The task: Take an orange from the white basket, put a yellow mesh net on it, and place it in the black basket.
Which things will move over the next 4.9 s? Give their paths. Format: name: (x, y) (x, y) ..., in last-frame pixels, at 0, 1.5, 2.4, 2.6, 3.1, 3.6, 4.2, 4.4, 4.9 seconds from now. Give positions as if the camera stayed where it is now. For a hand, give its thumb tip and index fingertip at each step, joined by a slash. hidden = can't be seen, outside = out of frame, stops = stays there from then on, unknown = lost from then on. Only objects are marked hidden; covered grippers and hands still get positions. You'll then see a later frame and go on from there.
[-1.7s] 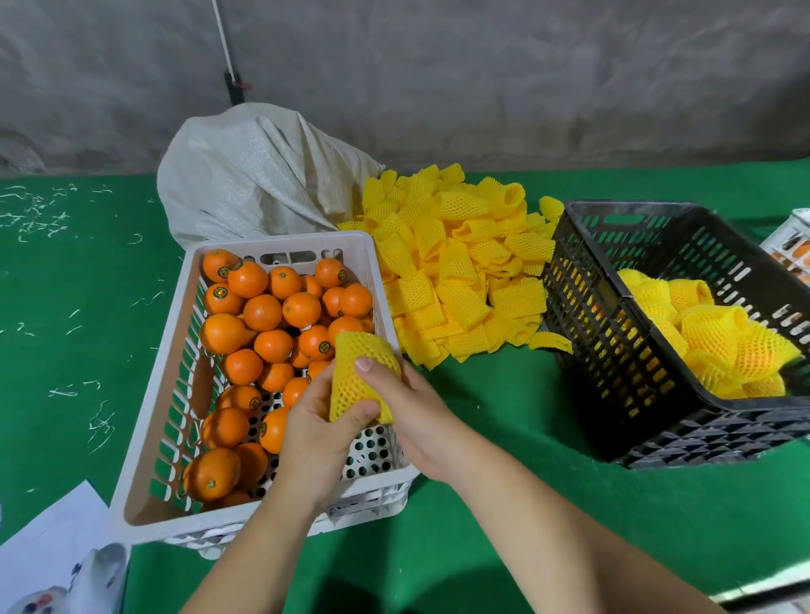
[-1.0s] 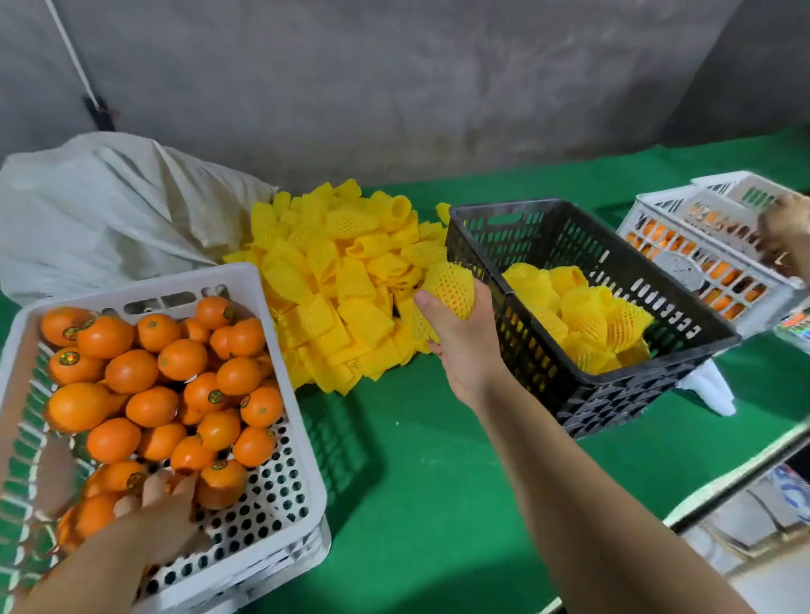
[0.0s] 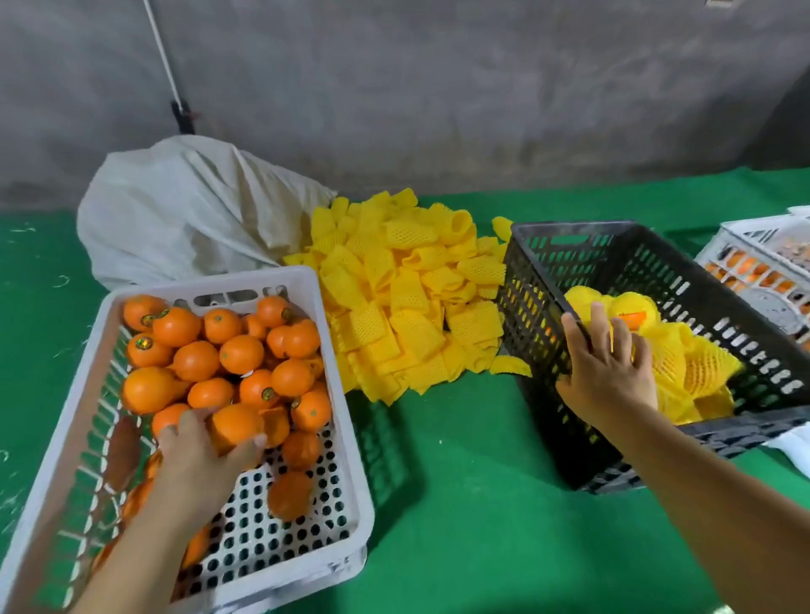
orange: (237, 428) (319, 415) (335, 408) (318, 425) (323, 454) (281, 442) (285, 427) (281, 435) (329, 427)
yellow mesh net: hidden (414, 355) (364, 361) (333, 384) (325, 399) (292, 410) (291, 397) (292, 420) (327, 422)
left hand: (270, 439)/(222, 419) (326, 412)/(295, 392) (335, 413)/(299, 373) (325, 439)/(290, 388) (332, 473)/(311, 421) (305, 444)/(258, 419) (294, 436)/(268, 411) (281, 421)/(262, 422) (277, 445)/(284, 432)
right hand: (558, 378)/(571, 313) (406, 377)/(411, 357) (367, 371)/(364, 356) (348, 396)/(348, 395) (323, 415)/(328, 410) (308, 458)/(306, 448) (318, 434)/(305, 409) (304, 453)/(292, 437) (292, 454)/(322, 388)

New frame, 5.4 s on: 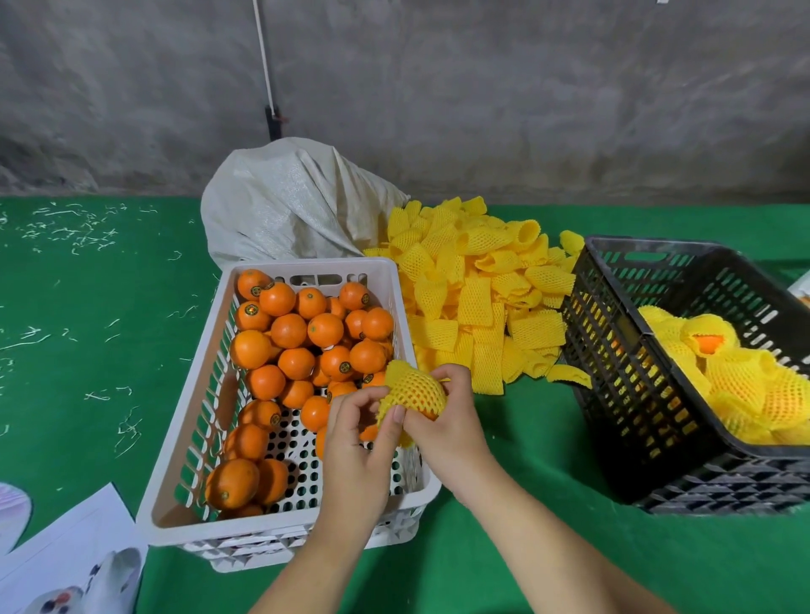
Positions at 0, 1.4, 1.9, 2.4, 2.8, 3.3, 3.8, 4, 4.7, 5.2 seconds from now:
orange: (415, 398) (516, 336) (710, 347) stops
yellow mesh net: (413, 392) (515, 334) (715, 345) stops
orange: (233, 484) (233, 484) (278, 469) (393, 425) (407, 430) (414, 432) (387, 445) (377, 441) (360, 417) (359, 410)
yellow mesh net: hidden (442, 399) (442, 399) (442, 399) (442, 399) (452, 397) (402, 370) (384, 371) (389, 393) (380, 381)
left hand: (397, 408)/(387, 389) (332, 402)/(334, 381) (257, 406)/(270, 394) (380, 394)/(391, 389) (439, 440)/(414, 399) (446, 449)/(422, 394) (397, 451)/(384, 396) (387, 438)/(392, 403) (375, 393)/(350, 383) (384, 413)/(342, 376)
right hand: (396, 407)/(426, 371) (501, 334)/(516, 302) (636, 369)/(692, 318) (558, 434)/(540, 377) (435, 457)/(428, 417) (465, 396)/(460, 391) (394, 396)/(399, 394) (393, 408)/(388, 402) (394, 406)/(394, 406) (391, 407)/(386, 400)

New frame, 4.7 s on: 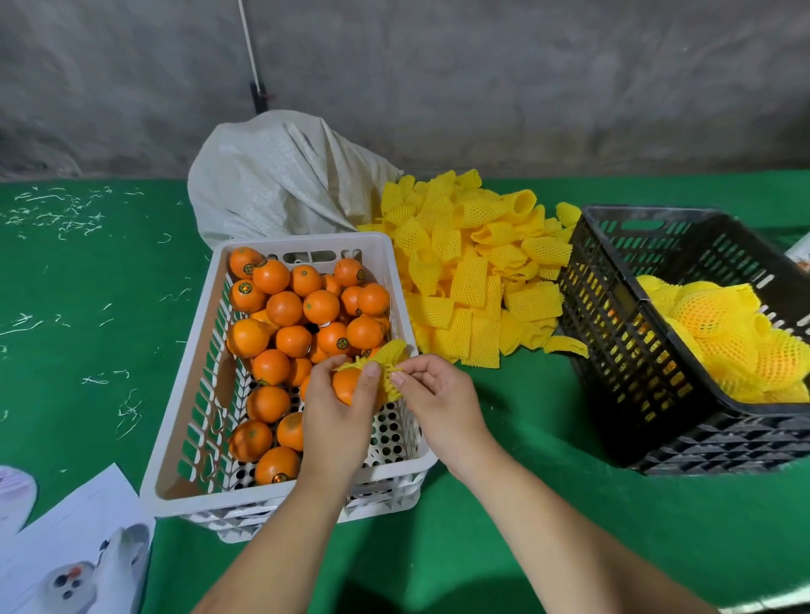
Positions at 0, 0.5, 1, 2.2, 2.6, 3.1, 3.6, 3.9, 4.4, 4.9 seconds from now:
orange: (358, 386) (358, 380) (362, 385) (383, 374) (375, 378) (347, 372) (344, 368) (348, 373) (348, 374) (390, 373)
yellow mesh net: (387, 363) (378, 352) (361, 354) (378, 365) (375, 375) (347, 370) (344, 367) (348, 373) (350, 376) (390, 372)
left hand: (373, 363)/(348, 354) (383, 383)/(340, 349) (354, 375)/(348, 350) (354, 399)/(357, 389) (358, 366)/(361, 349) (359, 380)/(348, 352) (322, 368)/(333, 353) (337, 370)/(329, 368) (342, 373)/(322, 368) (406, 413)/(387, 356)
right hand: (392, 375)/(392, 375) (390, 377)/(385, 370) (348, 408)/(378, 345) (371, 393)/(402, 341) (374, 407)/(391, 341) (346, 388)/(354, 361) (345, 403)/(360, 394) (381, 383)/(375, 395) (375, 396)/(372, 380) (374, 403)/(406, 342)

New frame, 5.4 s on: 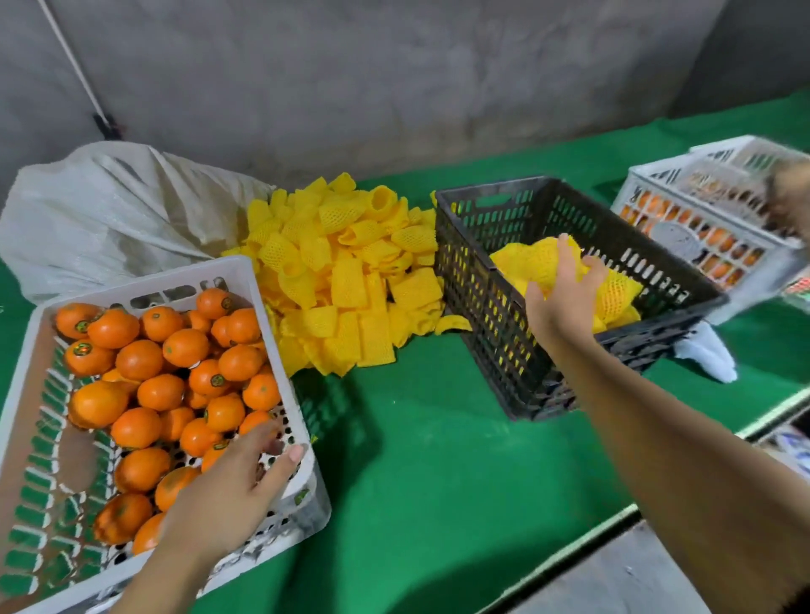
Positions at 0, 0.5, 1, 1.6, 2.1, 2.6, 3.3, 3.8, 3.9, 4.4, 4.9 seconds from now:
orange: (154, 537) (154, 537) (185, 500) (195, 440) (206, 442) (191, 439) (181, 442) (201, 459) (195, 453) (176, 438) (191, 426)
yellow mesh net: hidden hidden hidden (314, 336) (183, 366) (181, 406) (187, 414) (168, 412) stops
left hand: (295, 446)/(285, 409) (248, 426)/(239, 411) (201, 467)/(195, 453) (217, 447)/(175, 411) (202, 447)/(190, 408) (169, 430)/(187, 404) (151, 421)/(175, 396) (200, 468)/(221, 424) (197, 457)/(215, 422) (195, 429)/(142, 424) (165, 428)/(177, 403)
right hand: (521, 280)/(566, 240) (494, 312)/(516, 257) (408, 367)/(388, 319) (329, 348)/(328, 329) (216, 375)/(224, 357) (220, 398)/(221, 377) (217, 420)/(204, 401) (208, 418)/(228, 419) (216, 422)/(214, 415) (198, 440)/(197, 435) (185, 455)/(208, 386)

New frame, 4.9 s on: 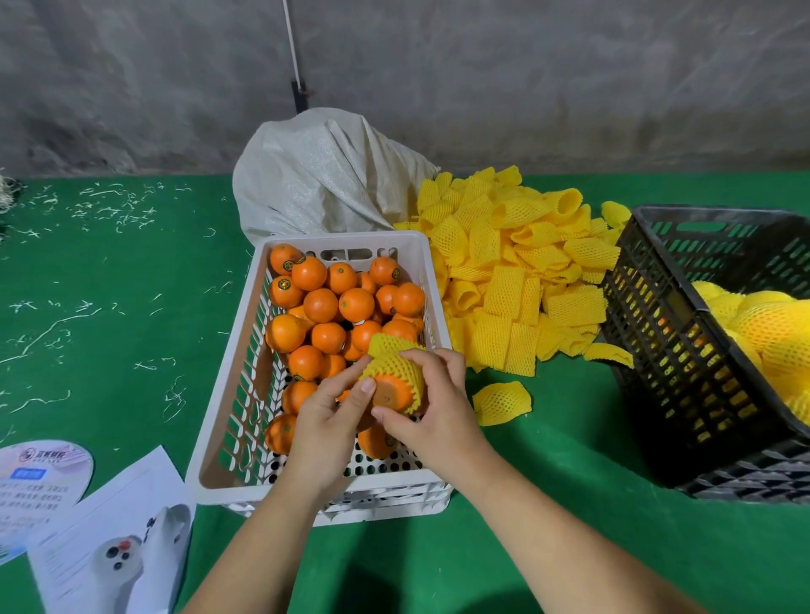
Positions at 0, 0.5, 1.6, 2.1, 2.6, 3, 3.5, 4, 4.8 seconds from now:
orange: (391, 386) (406, 387) (709, 294) (778, 313) (754, 324) stops
yellow mesh net: (392, 367) (401, 379) (703, 296) (762, 307) (751, 320) stops
orange with sticker: (376, 439) (376, 439) (376, 439) (384, 433) (393, 426) (387, 407) (393, 392) (386, 408) (421, 445)
yellow mesh net: (501, 403) (501, 403) (501, 403) (501, 403) (501, 403) (492, 401) (480, 325) (399, 371) (409, 366)
left hand: (362, 379)/(369, 359) (370, 384)/(364, 362) (426, 403)/(423, 382) unknown
right hand: (374, 408)/(402, 352) (385, 406)/(415, 347) (683, 283)/(711, 277) (746, 327)/outside (603, 380)/(595, 348) (471, 444)/(472, 416) (473, 323)/(476, 320) (418, 388)/(415, 368) (424, 373)/(427, 391)

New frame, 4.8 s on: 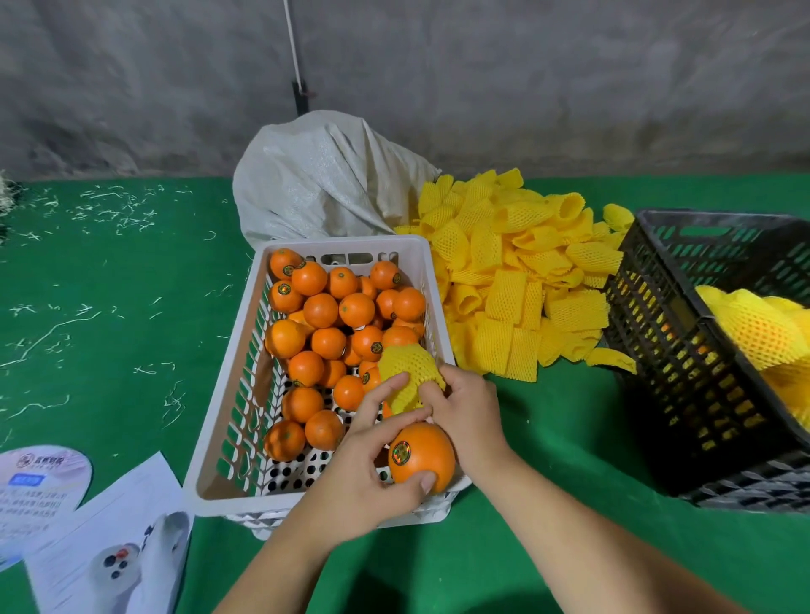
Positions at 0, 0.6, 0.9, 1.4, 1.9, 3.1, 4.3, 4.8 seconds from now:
orange with sticker: (421, 457) (387, 405) (381, 403) (364, 394) (355, 388) (408, 404) (759, 304) (806, 308)
yellow mesh net: (410, 375) (409, 365) (402, 371) (342, 350) (357, 356) (405, 397) (746, 300) (797, 304)
left hand: (432, 473)/(435, 407) (407, 409)/(367, 375) (391, 396)/(368, 362) (347, 382)/(336, 372) (334, 371)/(337, 367) (376, 397)/(384, 388) unknown
right hand: (425, 382)/(428, 400) (433, 413)/(427, 394) (427, 420)/(420, 407) (412, 393)/(398, 387) (406, 387)/(396, 379) (391, 415)/(410, 363) (698, 317)/(755, 272) (758, 316)/outside

